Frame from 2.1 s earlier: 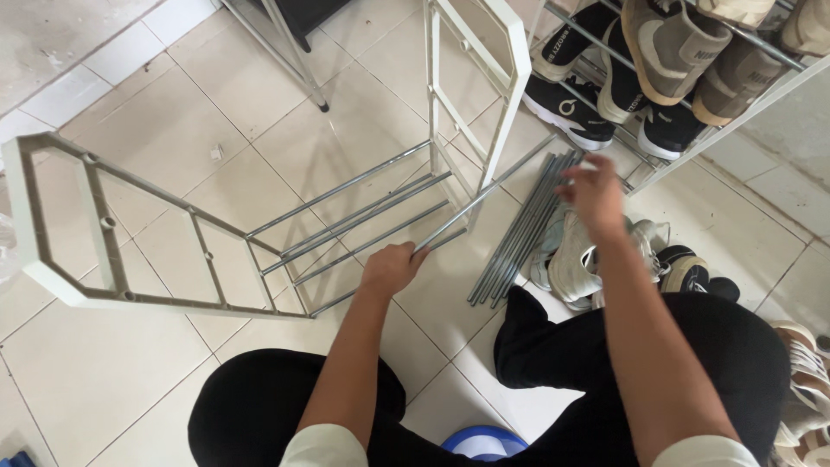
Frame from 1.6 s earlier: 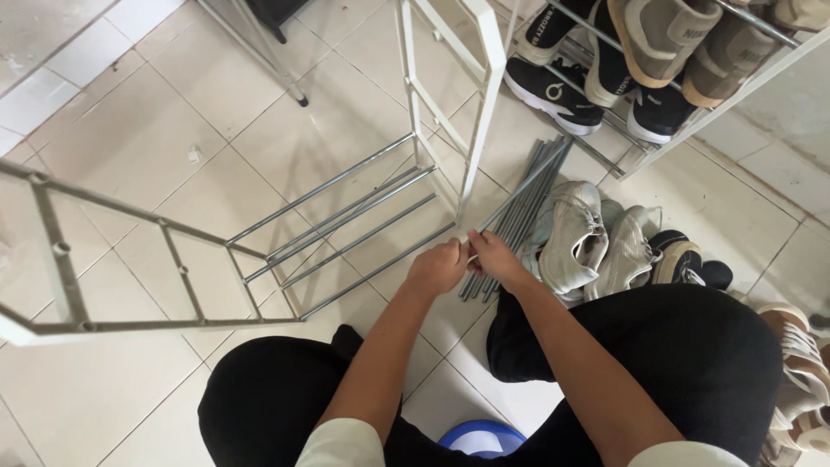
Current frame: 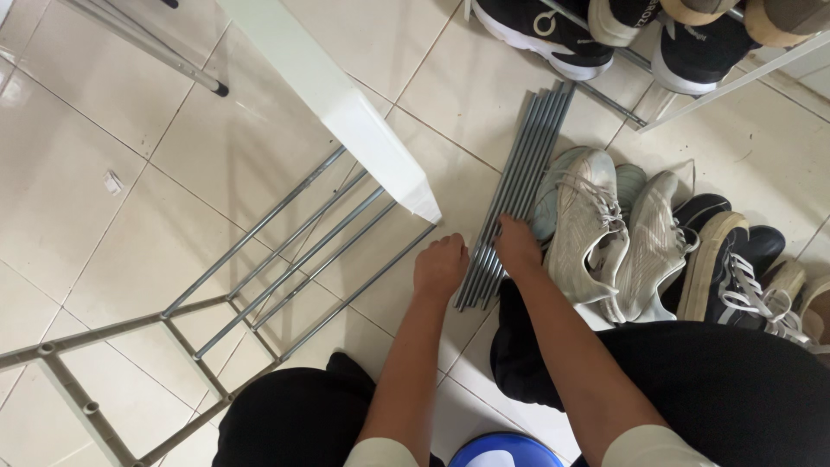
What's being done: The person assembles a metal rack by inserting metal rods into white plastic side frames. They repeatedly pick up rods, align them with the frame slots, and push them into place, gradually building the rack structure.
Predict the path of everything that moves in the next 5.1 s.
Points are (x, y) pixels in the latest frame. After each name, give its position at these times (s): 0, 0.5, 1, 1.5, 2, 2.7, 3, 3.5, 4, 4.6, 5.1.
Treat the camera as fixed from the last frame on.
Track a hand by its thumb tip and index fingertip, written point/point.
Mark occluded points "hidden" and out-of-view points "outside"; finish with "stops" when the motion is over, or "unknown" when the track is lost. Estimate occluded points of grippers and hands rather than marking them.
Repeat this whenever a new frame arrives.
white plastic rack frame with metal rods: (322, 259) (322, 259) (322, 259) (340, 260) (348, 258) (394, 250) (442, 308) (393, 275) (373, 277) (357, 269) (371, 260)
metal rod: (301, 263) (301, 263) (301, 263) (301, 263) (313, 275) (336, 271) (376, 306) (325, 365) (326, 356) (325, 355) (363, 331)
left hand: (463, 250)/(457, 253) (454, 253)/(447, 253) (402, 273)/(395, 274) (265, 320)/(242, 316) (255, 339)/(215, 341) (252, 298)/(236, 299) (239, 341)/(224, 321) (162, 343)/(105, 340) (148, 343)/(112, 332) (75, 339)/(87, 326) (76, 353)/(106, 329)
right hand: (496, 239)/(501, 223) (484, 245)/(488, 237) (425, 267)/(425, 254) (421, 238)/(426, 216) (347, 293)/(321, 262) (327, 279)/(342, 260) (353, 299)/(374, 277) (279, 353)/(299, 330) (277, 349)/(323, 315) (250, 352)/(242, 319) (197, 340)/(196, 326)

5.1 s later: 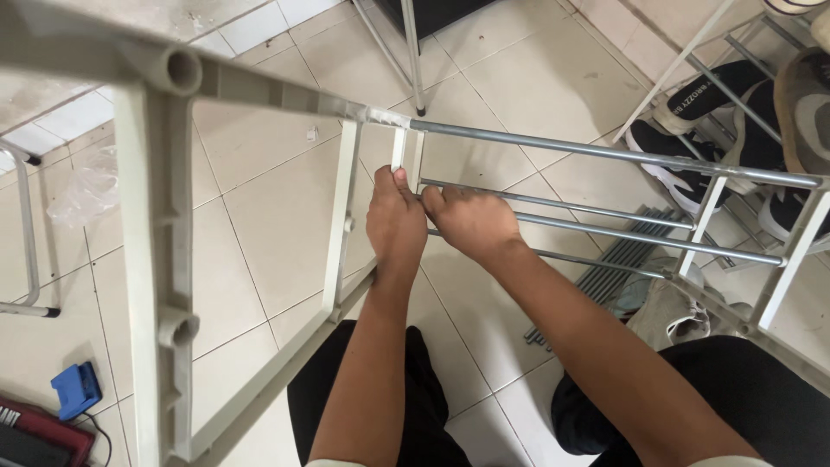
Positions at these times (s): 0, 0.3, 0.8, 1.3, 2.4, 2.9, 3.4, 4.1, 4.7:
white plastic rack frame with metal rods: (558, 221) (558, 217) (561, 222) (558, 232) (545, 249) (545, 252) (545, 249) (562, 262) (526, 254)
metal rod: (590, 230) (600, 236) (607, 246) (607, 255) (571, 274) (566, 272) (560, 265) (604, 275) (604, 275)
left hand: (398, 172)/(398, 175) (399, 175)/(402, 178) (410, 183)/(413, 188) (420, 188)/(422, 196) (427, 193)/(426, 202) (427, 190)/(428, 198) (423, 188)/(433, 205) (432, 200)/(423, 199) (428, 209)/(387, 186)
right hand: (442, 210)/(443, 202) (424, 196)/(438, 219) (441, 222)/(442, 215) (439, 219)/(447, 228) (437, 227)/(442, 236) (427, 230)/(433, 223) (437, 220)/(445, 213) (681, 303)/(767, 306) (645, 263)/(707, 257)

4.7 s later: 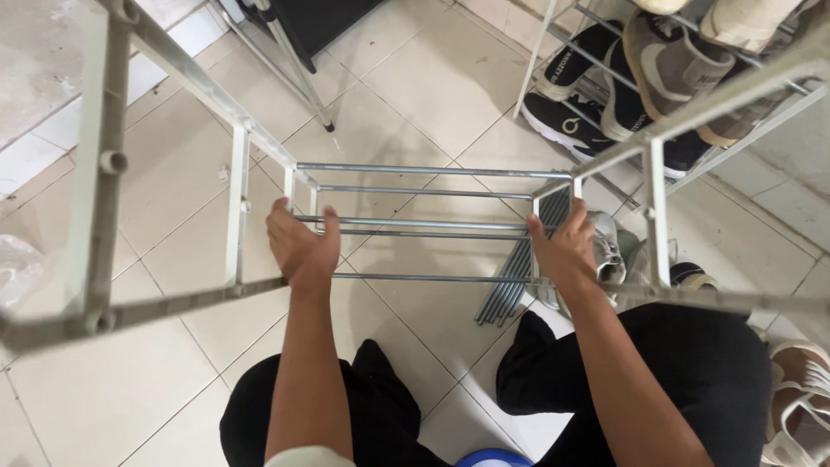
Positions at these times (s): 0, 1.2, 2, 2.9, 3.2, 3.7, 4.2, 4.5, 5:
white plastic rack frame with metal rods: (431, 233) (373, 262) (376, 264) (372, 271) (374, 274) (375, 276) (372, 277) stops
metal rod: (434, 223) (361, 239) (358, 240) (362, 236) (360, 242) (364, 243) (367, 240) (362, 245) (363, 235)
left hand: (332, 212)/(286, 199) (412, 254)/(411, 237) (442, 236)/(438, 226) (446, 232)/(448, 214) (444, 228)/(444, 227) (461, 225)/(446, 227) (455, 226)/(455, 215) (453, 220)/(452, 224) (452, 218)/(451, 219)
right hand: (533, 217)/(583, 200) (455, 222)/(471, 197) (479, 240)/(487, 230) (478, 238)/(488, 226) stops

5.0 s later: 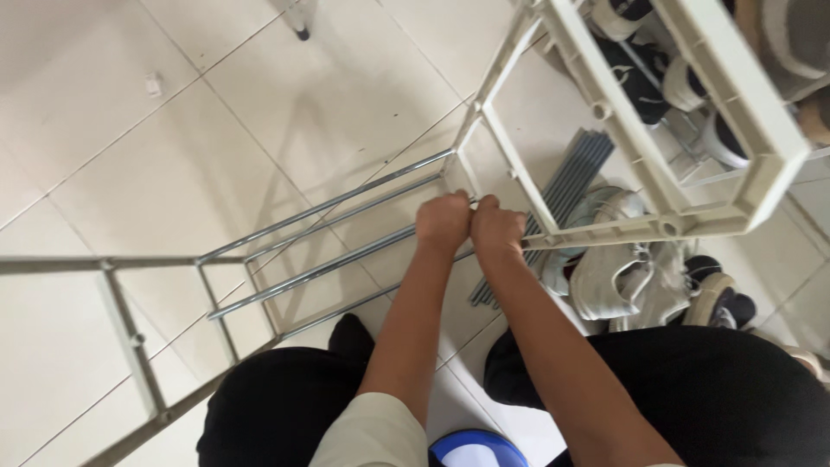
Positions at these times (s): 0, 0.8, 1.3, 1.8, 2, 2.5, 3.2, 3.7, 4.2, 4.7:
white plastic rack frame with metal rods: (350, 259) (354, 262) (357, 264) (356, 250) (353, 248) (358, 238) stops
metal rod: (342, 259) (349, 264) (340, 267) (322, 262) (320, 261) (332, 310) (361, 334) (504, 283) (517, 311) (581, 240)
left hand: (462, 210)/(459, 209) (473, 206)/(462, 210) (476, 205)/(458, 212) (452, 221)/(444, 217) (443, 229)/(445, 225) (469, 282)/(462, 272) (510, 321)/(494, 311) (452, 303)/(426, 304) (512, 328)/(498, 321) (520, 301)/(499, 266)
right hand: (484, 221)/(497, 211) (481, 216)/(499, 208) (485, 224)/(500, 211) (482, 217)/(501, 203) (476, 209)/(493, 185) (483, 287)/(474, 260) (504, 306)/(502, 306) (666, 253)/(648, 251) (511, 284)/(519, 280) (527, 269)/(538, 275)

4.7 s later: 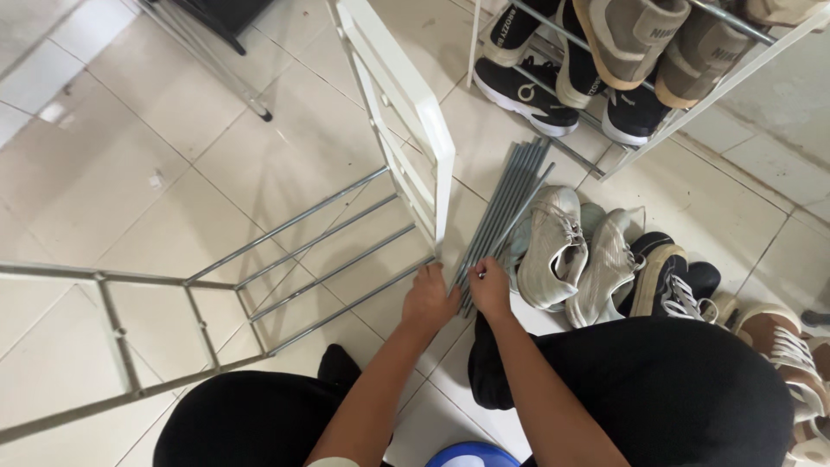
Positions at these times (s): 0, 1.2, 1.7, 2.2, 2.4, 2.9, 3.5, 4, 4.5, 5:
white plastic rack frame with metal rods: (324, 266) (324, 266) (324, 266) (324, 266) (324, 266) (329, 267) (353, 269) (349, 272) (337, 277) (344, 279)
metal rod: (287, 224) (287, 224) (287, 224) (287, 224) (287, 224) (287, 224) (287, 224) (287, 224) (328, 250) (344, 259)
left hand: (457, 289)/(438, 264) (441, 272)/(430, 267) (441, 289)/(433, 279) (430, 295)/(422, 290) (394, 292)/(386, 288) (253, 317)/(230, 308) (255, 307)/(201, 317) (208, 304)/(213, 312) (200, 309)/(215, 310) (207, 315)/(209, 313)
right hand: (471, 267)/(481, 271) (470, 246)/(470, 232) (464, 253)/(472, 241) (444, 272)/(445, 259) (423, 271)/(421, 258) (394, 230)/(392, 212) (433, 258)/(445, 237) (405, 309)/(421, 276) (273, 291)/(253, 282) (240, 309)/(280, 300)

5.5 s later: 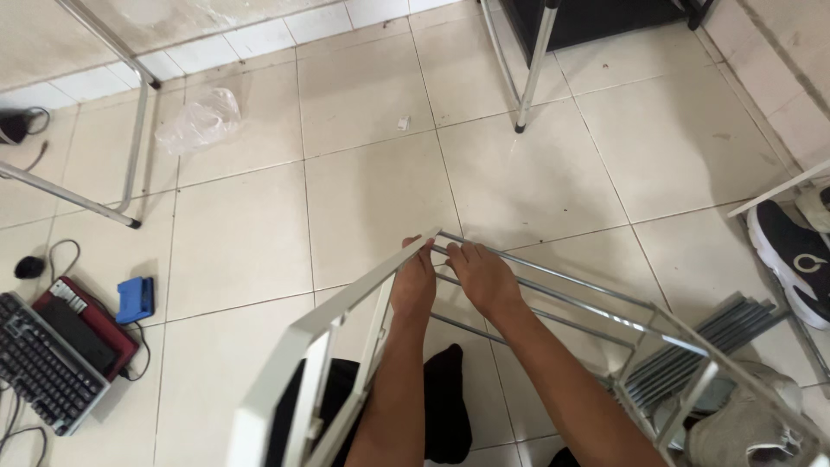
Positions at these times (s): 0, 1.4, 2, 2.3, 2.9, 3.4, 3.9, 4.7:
white plastic rack frame with metal rods: (532, 306) (537, 341) (533, 306) (519, 297) (514, 299) (515, 292) (521, 291) (505, 290)
metal rod: (564, 297) (570, 303) (540, 276) (531, 270) (523, 267) (520, 263) (523, 260) (515, 254)
left hand: (425, 241)/(421, 241) (435, 237)/(433, 247) (430, 228)/(421, 238) (422, 229)/(415, 231) (448, 251)/(410, 220) (512, 270)/(513, 252) (522, 263)/(509, 257) (542, 274)/(529, 247)
right hand: (447, 263)/(457, 250) (643, 342)/(667, 344) (624, 312)/(641, 316) (601, 296)/(615, 301) (594, 289)/(602, 291) (591, 281)/(600, 276) (642, 305)/(678, 310) (623, 277)/(650, 271)

